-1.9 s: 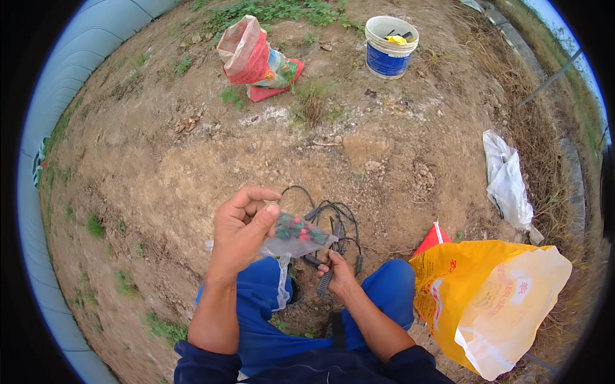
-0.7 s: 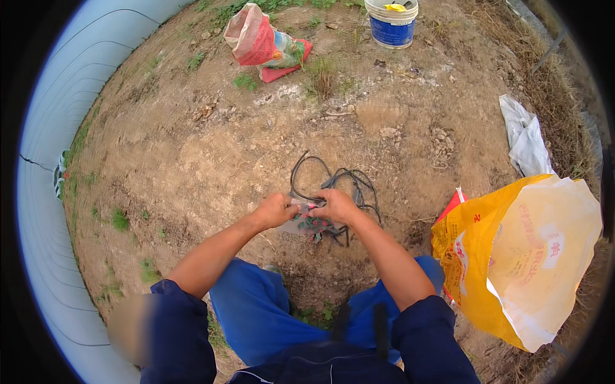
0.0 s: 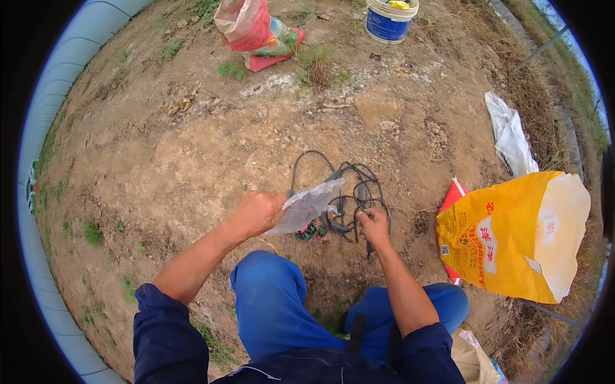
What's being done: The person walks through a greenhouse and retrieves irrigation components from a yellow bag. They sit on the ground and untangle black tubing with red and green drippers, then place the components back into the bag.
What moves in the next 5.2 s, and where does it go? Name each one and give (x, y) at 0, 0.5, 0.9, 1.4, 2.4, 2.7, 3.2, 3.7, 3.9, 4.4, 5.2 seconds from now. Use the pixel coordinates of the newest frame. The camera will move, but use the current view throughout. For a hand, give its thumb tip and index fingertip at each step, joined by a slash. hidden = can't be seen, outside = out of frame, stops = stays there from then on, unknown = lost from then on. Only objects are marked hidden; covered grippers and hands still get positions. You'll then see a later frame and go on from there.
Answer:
clear plastic bag: (306, 206) (262, 199) (230, 217) (210, 260) (205, 258) stops
black tube with grey ribbed weight: (369, 232) (363, 238) (349, 238) (341, 236) (390, 205) (406, 184) (413, 183) (401, 181) (398, 179) (399, 181) (392, 180)
red and green dripper: hidden hidden hidden hidden (296, 209) (343, 204) (361, 206) (352, 208) stops
left hand: (288, 210)/(278, 210) (243, 182)/(242, 190) (195, 206)/(208, 204) (181, 264)/(172, 261) (294, 209)/(292, 208) (340, 203)/(351, 196) (358, 195)/(366, 197) (350, 189)/(351, 202) (346, 188)/(348, 201) (349, 183)/(354, 201) (346, 182)/(349, 204)
right hand: (359, 213)/(360, 218) (360, 214)/(359, 220) (344, 215)/(344, 221) (337, 211)/(335, 216) (399, 177)/(388, 179) (421, 156)/(409, 160) (435, 153)/(419, 157) (419, 152)/(402, 159) (416, 150)/(400, 157) (414, 150)/(397, 160) (405, 150)/(387, 164)

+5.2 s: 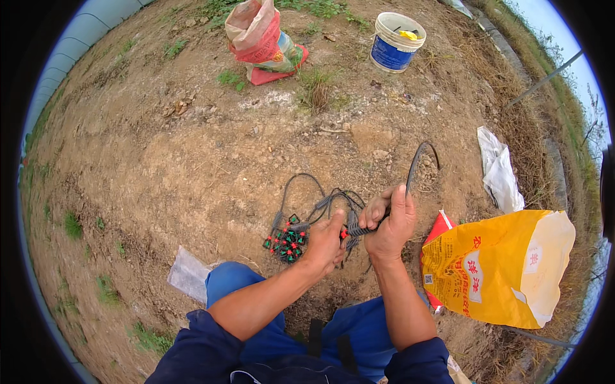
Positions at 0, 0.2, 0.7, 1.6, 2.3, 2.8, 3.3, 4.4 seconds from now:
black tube with grey ribbed weight: (386, 212) (377, 214) (363, 216) (329, 194) (268, 199) (278, 194) stops
black tube with grey ribbed weight: hidden hidden hidden hidden (324, 237) (355, 234) (361, 230) (312, 238)
red and green dripper: (342, 237) (339, 242) (328, 245) (304, 232) (272, 231) (252, 230) stops
left hand: (340, 209)/(342, 231) (343, 216)/(343, 237) (334, 220)/(334, 241) (307, 210)/(310, 221) (245, 224)/(242, 232) (298, 248)/(283, 242) (291, 238)/(280, 236) (284, 159)/(290, 164)
right hand: (404, 185)/(385, 197) (392, 190)/(374, 204) (365, 205)/(355, 218) (319, 187)/(314, 186) (316, 254)/(321, 242) (359, 236)/(352, 231) (366, 233)/(357, 225) (334, 271)/(325, 245)

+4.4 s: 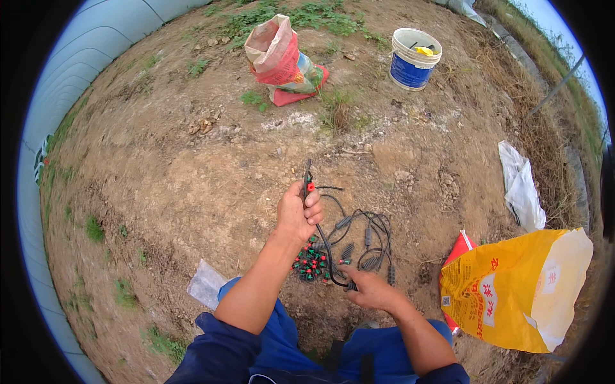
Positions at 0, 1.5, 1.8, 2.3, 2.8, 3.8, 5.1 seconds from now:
black tube with grey ribbed weight: (330, 259) (354, 242) (350, 268) (362, 245) (359, 261) (369, 260) (366, 259)
red and green dripper: (308, 180) (336, 199) (348, 213) (339, 218) (356, 232) (361, 226) (352, 236)
left hand: (303, 182)/(309, 187) (323, 192)/(331, 192) (345, 207)/(345, 212) (337, 211)/(337, 213) (353, 235)/(343, 229) (356, 226)/(359, 223) (358, 241)/(352, 246)
right hand: (350, 292)/(342, 267) (357, 266)/(361, 259) (355, 273)/(355, 266) (368, 257)/(365, 252) (358, 273)/(363, 259) (353, 270)/(360, 253) (354, 260)/(364, 243)

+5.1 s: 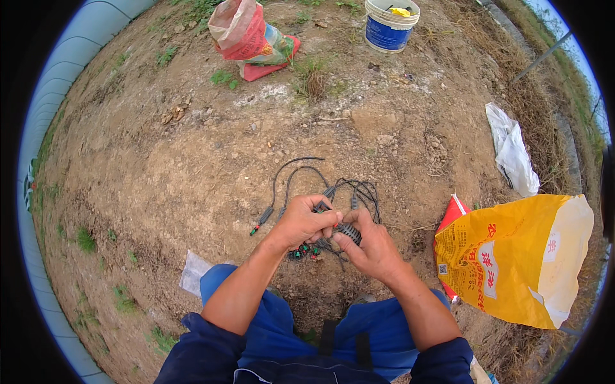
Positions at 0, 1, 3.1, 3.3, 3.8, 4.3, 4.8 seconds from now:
black tube with grey ribbed weight: (350, 233) (335, 239) (253, 190) stops
black tube with grey ribbed weight: hidden hidden hidden (328, 244) (384, 220) (400, 221) (386, 213)
red and green dripper: (324, 210) (315, 223) (259, 234) stops
left hand: (341, 213)/(334, 220) (332, 212)/(322, 232) (267, 226)/(262, 228) (283, 222)/(277, 218) (361, 256)/(355, 258) (349, 229)/(338, 232) (343, 218)/(333, 224)
right hand: (338, 235)/(348, 215) (333, 231)/(342, 238) (322, 246)/(327, 238) (321, 249)/(328, 242) (397, 195)/(388, 180) (434, 175)/(437, 166) (425, 171)/(426, 170)

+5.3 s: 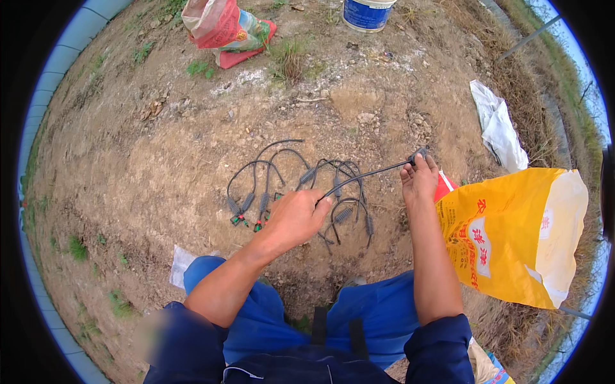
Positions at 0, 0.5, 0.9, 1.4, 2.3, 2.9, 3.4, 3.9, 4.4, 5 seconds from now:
black tube with grey ribbed weight: (370, 174) (367, 172) (364, 173) (346, 178) (338, 207) (356, 198) (352, 200) (351, 207) (344, 199) (329, 226)
left hand: (330, 200)/(318, 210) (326, 196)/(318, 205) (336, 201)/(326, 210) (323, 183)/(322, 192) (296, 188)/(295, 189) (285, 221)/(286, 215) (282, 221)/(278, 212) (281, 222)/(281, 217) (292, 212)/(292, 204) (298, 192)/(304, 193)
right hand: (418, 153)/(420, 155) (412, 150)/(404, 154) (396, 153)/(387, 156) (328, 195)/(332, 202) (332, 214)/(330, 196) (346, 198)/(343, 192) (341, 186)/(332, 191) (346, 196)/(338, 201) (338, 198)/(330, 200) (313, 233)/(309, 215)

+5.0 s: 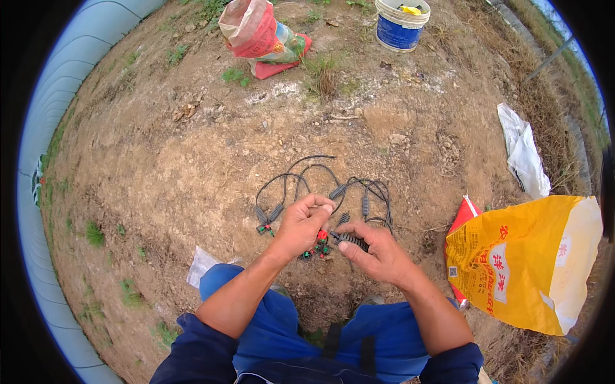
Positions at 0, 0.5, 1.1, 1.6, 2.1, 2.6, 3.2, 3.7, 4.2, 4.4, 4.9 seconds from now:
black tube with grey ribbed weight: (285, 185) (285, 185) (285, 185) (285, 185) (285, 185) (285, 185) (286, 178) (288, 182) (194, 206) (172, 221) (176, 209)
black tube with grey ribbed weight: (264, 185) (264, 185) (264, 185) (264, 185) (264, 185) (264, 185) (284, 186) (284, 188) (194, 206) (172, 221) (176, 209)
black tube with grey ribbed weight: (357, 243) (341, 250) (336, 256) (322, 275) (298, 193) (267, 186) (285, 189) (284, 191) (195, 210) (174, 223) (181, 209)
black tube with weight and dripper: (302, 174) (302, 174) (302, 174) (302, 174) (302, 174) (302, 174) (302, 174) (290, 178) (194, 207) (172, 221) (177, 209)
red and green dripper: (262, 228) (262, 228) (262, 228) (262, 228) (262, 228) (262, 228) (263, 232) (251, 211) (235, 181) (208, 218) hidden
red and green dripper: (271, 232) (271, 232) (271, 232) (271, 232) (271, 232) (271, 232) (272, 237) (266, 239) (239, 226) (211, 234) hidden
red and green dripper: (321, 231) (321, 237) (321, 238) (309, 246) (241, 193) (253, 224) hidden hidden hidden hidden hidden
left hand: (329, 207)/(335, 209) (324, 206)/(328, 207) (322, 218)/(324, 218) (313, 229)/(315, 229) (248, 175)/(249, 189) (250, 205)/(241, 207) (290, 194)/(280, 191) (289, 192)/(282, 188) (190, 193)/(201, 194) (165, 203)/(172, 202) (189, 210)/(181, 219)
right hand: (342, 248)/(340, 231) (328, 256)/(335, 240) (323, 258)/(327, 247) (311, 258)/(313, 264) (334, 228)/(337, 224) (329, 187)/(332, 166) (365, 259)/(367, 241) (368, 258)/(370, 241) (370, 249)/(372, 234) (367, 252)/(367, 237) (367, 257)/(366, 240)

